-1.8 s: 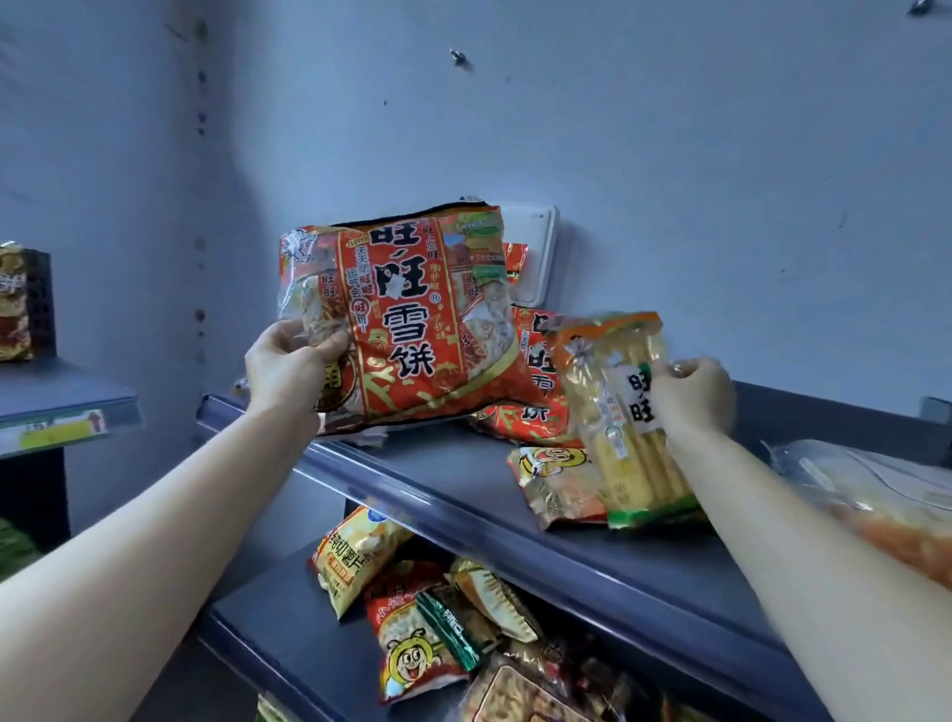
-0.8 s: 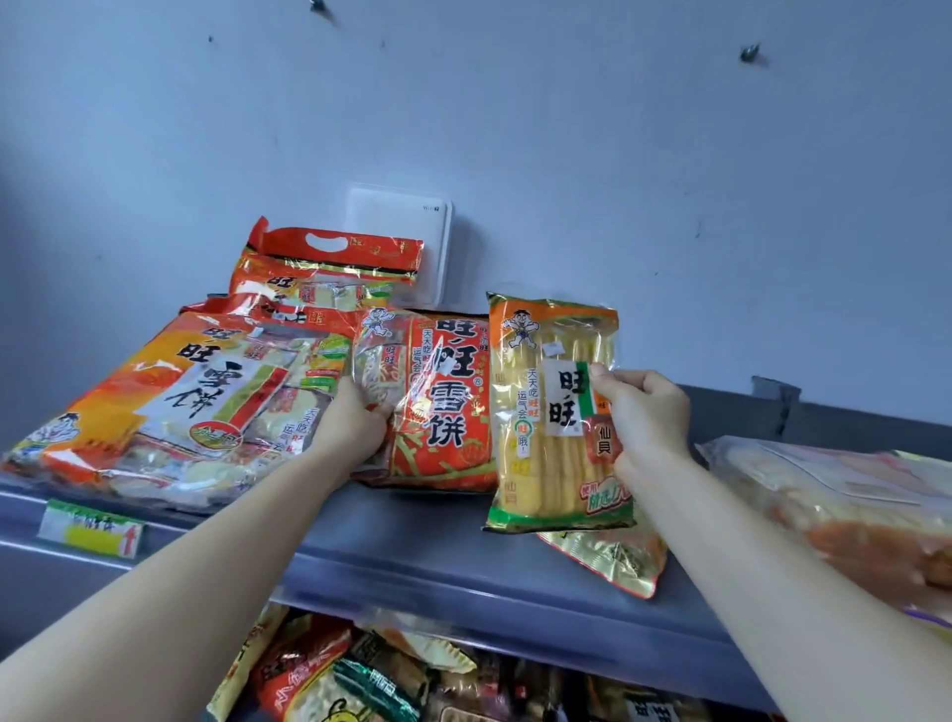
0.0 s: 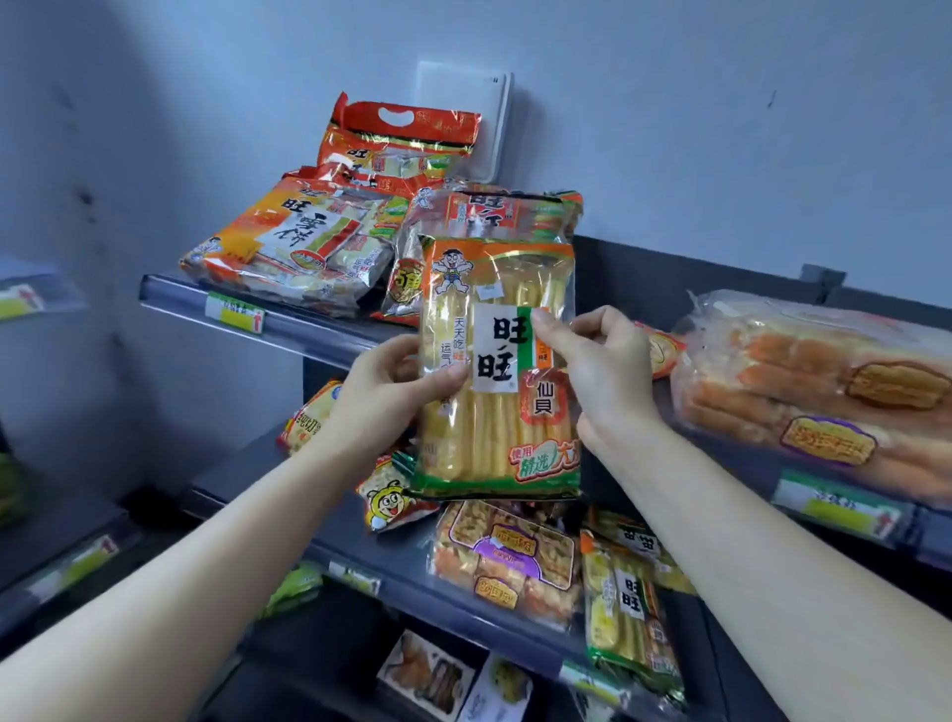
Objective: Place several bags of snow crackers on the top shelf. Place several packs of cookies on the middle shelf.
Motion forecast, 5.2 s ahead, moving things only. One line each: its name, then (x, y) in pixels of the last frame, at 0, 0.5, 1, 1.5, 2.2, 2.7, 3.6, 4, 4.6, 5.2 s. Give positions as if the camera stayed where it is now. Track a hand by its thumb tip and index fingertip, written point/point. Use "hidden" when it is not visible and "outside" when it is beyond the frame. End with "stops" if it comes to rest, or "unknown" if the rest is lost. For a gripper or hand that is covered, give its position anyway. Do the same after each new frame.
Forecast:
yellow rice cracker pack with orange and green ends: (498, 368) (512, 542) (545, 607) (651, 604) (661, 603) (666, 586) stops
clear sachima pastry pack with purple label: (506, 558) (506, 558) (506, 558) (506, 558) (506, 562) (495, 537) outside (806, 388) (853, 302) (883, 293)
left hand: (467, 367)/(460, 347) (481, 554)/(478, 532) (523, 591)/(507, 576) (545, 578)/(520, 555) (450, 544)/(441, 545) (434, 496)/(431, 518) (631, 617)/(680, 574) outside/(834, 292) (861, 341)/(830, 272) (547, 475)/(551, 478)
right hand: (528, 309)/(564, 333) (562, 507)/(573, 512) (589, 651)/(603, 617) (705, 635)/(718, 621) (710, 619)/(719, 621) (648, 598)/(659, 572) outside outside outside (586, 475)/(580, 483)

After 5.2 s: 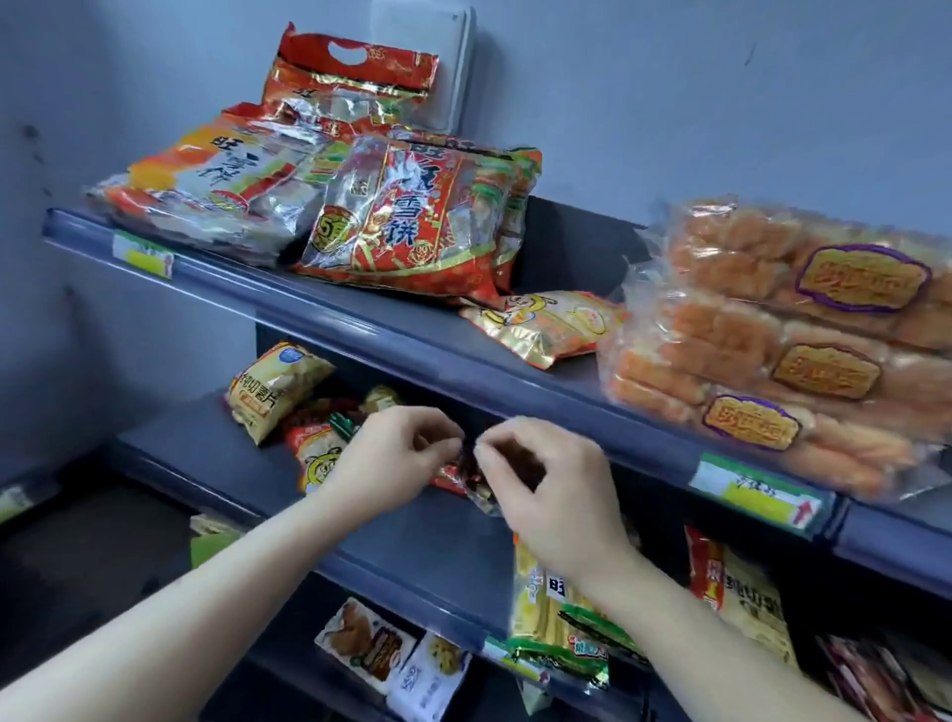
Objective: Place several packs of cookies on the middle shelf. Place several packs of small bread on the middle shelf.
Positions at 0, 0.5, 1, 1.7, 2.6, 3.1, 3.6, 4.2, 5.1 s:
pink red bean bread packet: (454, 476) (454, 476) (449, 469) (507, 563) outside outside outside outside outside
left hand: (458, 444)/(463, 448) (412, 496)/(408, 476) (401, 504)/(402, 484) (488, 587)/(486, 537) outside outside outside outside outside
right hand: (482, 444)/(476, 452) (440, 499)/(458, 493) (464, 476)/(473, 479) (553, 527)/(528, 511) outside outside outside outside (839, 701)/(824, 671)

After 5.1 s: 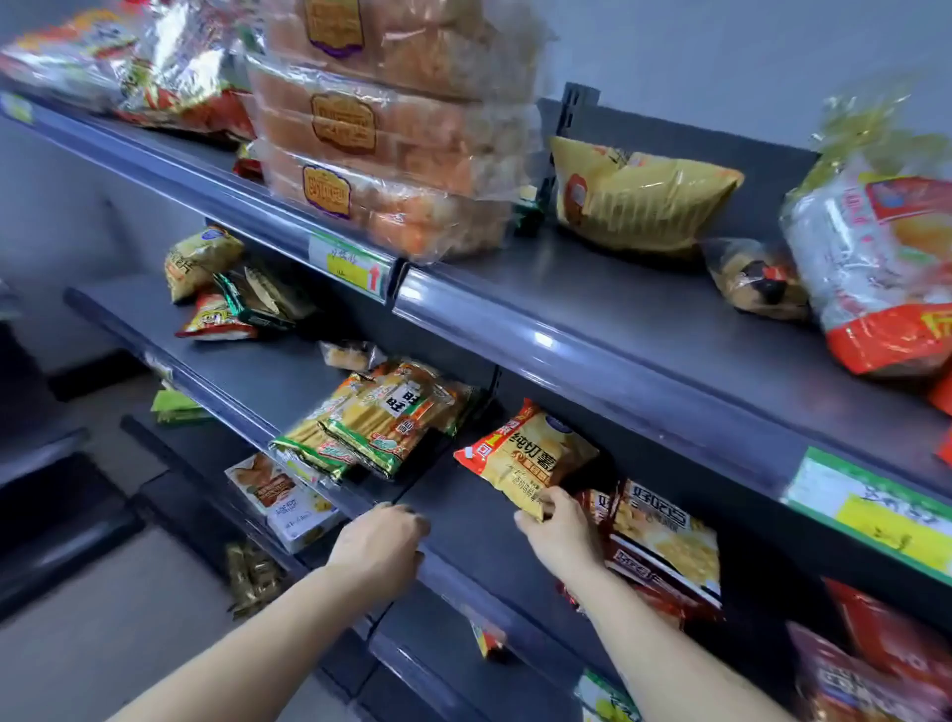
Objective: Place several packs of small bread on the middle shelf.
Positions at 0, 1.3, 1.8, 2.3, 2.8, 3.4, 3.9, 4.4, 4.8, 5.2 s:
yellow potato chip bag with red stripe: (527, 454) (377, 445) (158, 379) (89, 291) (118, 269) (161, 283) (158, 287) (126, 272) stops
red mini bun snack bag with cartoon bee: (216, 316) (216, 316) (216, 316) (216, 316) (216, 316) (225, 317) (173, 302) (182, 298) (173, 302) (170, 346)
left hand: (415, 544)/(416, 531) (339, 421)/(331, 416) (99, 362)/(96, 357) (39, 301)/(24, 292) (89, 273)/(81, 266) (120, 282)/(127, 271) (130, 293)/(126, 279) (152, 276)/(161, 297) (147, 318)/(149, 315) (139, 359)/(134, 346)
right hand: (519, 511)/(534, 496) (450, 489)/(450, 476) (165, 418)/(205, 379) (73, 305)/(106, 282) (182, 298)/(202, 301) (225, 321)/(243, 332) (190, 301)/(188, 294) (207, 303)/(197, 303) (190, 319)/(183, 326) (179, 366)/(199, 364)

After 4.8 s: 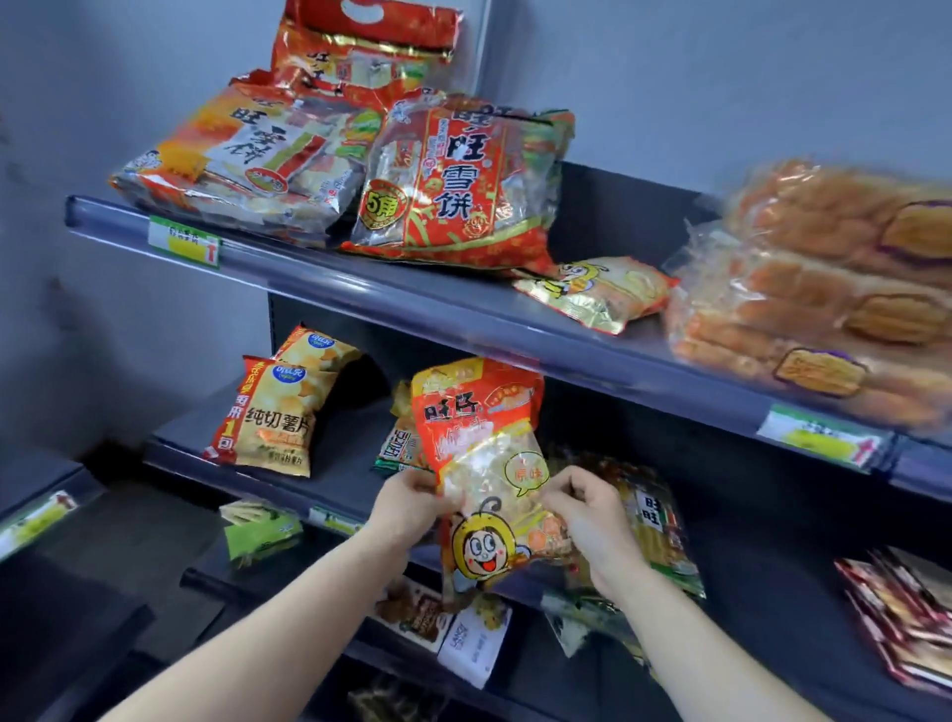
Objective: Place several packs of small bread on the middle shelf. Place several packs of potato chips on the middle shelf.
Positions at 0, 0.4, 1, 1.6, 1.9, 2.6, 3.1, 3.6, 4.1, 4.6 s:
red mini bun snack bag with cartoon bee: (488, 473) (610, 555) outside outside hidden outside outside outside outside outside
left hand: (465, 500)/(449, 492) (564, 572)/(548, 556) (912, 720)/(908, 718) outside outside outside outside outside outside outside
right hand: (542, 496)/(545, 508) (658, 578)/(662, 566) outside outside unknown

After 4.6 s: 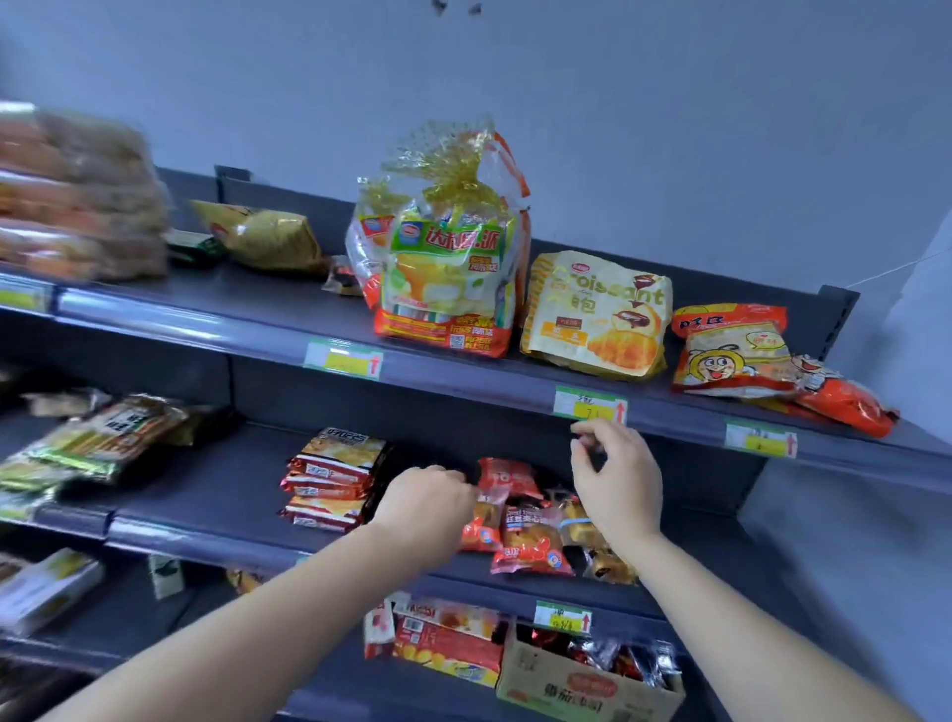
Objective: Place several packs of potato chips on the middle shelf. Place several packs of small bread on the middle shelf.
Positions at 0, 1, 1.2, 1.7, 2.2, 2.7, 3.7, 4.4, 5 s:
small clear toast bread packet: (62, 402) (62, 402) (62, 402) (62, 402) (62, 402) (50, 388) outside (236, 429) (443, 485)
left hand: (458, 504)/(462, 500) outside outside outside outside outside outside (226, 469)/(232, 457) (439, 501)/(427, 501)
right hand: (576, 442)/(572, 430) (155, 518)/(164, 498) (130, 482)/(136, 467) (30, 441)/(40, 429) (5, 418)/(23, 403) (28, 398)/(33, 410) (27, 383)/(20, 397) (251, 446)/(268, 441) (441, 502)/(490, 510)

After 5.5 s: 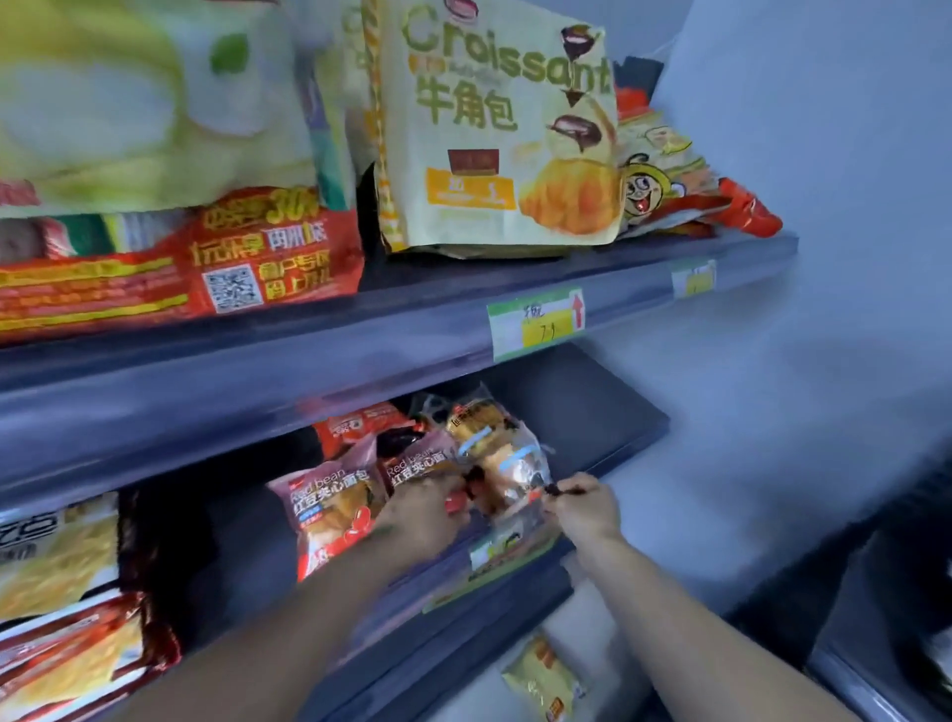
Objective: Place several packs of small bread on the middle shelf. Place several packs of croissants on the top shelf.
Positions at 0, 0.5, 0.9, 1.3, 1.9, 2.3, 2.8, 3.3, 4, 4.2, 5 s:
small clear toast bread packet: (510, 473) (527, 457) (513, 440) (510, 443) (513, 483) hidden hidden hidden hidden hidden hidden
left hand: (468, 509)/(470, 472) (500, 475)/(490, 426) (470, 449)/(461, 401) (459, 464)/(440, 429) outside unknown
right hand: (541, 507)/(547, 495) (544, 482)/(547, 481) (524, 461)/(522, 460) (519, 445)/(522, 424) (157, 707)/(137, 671) unknown

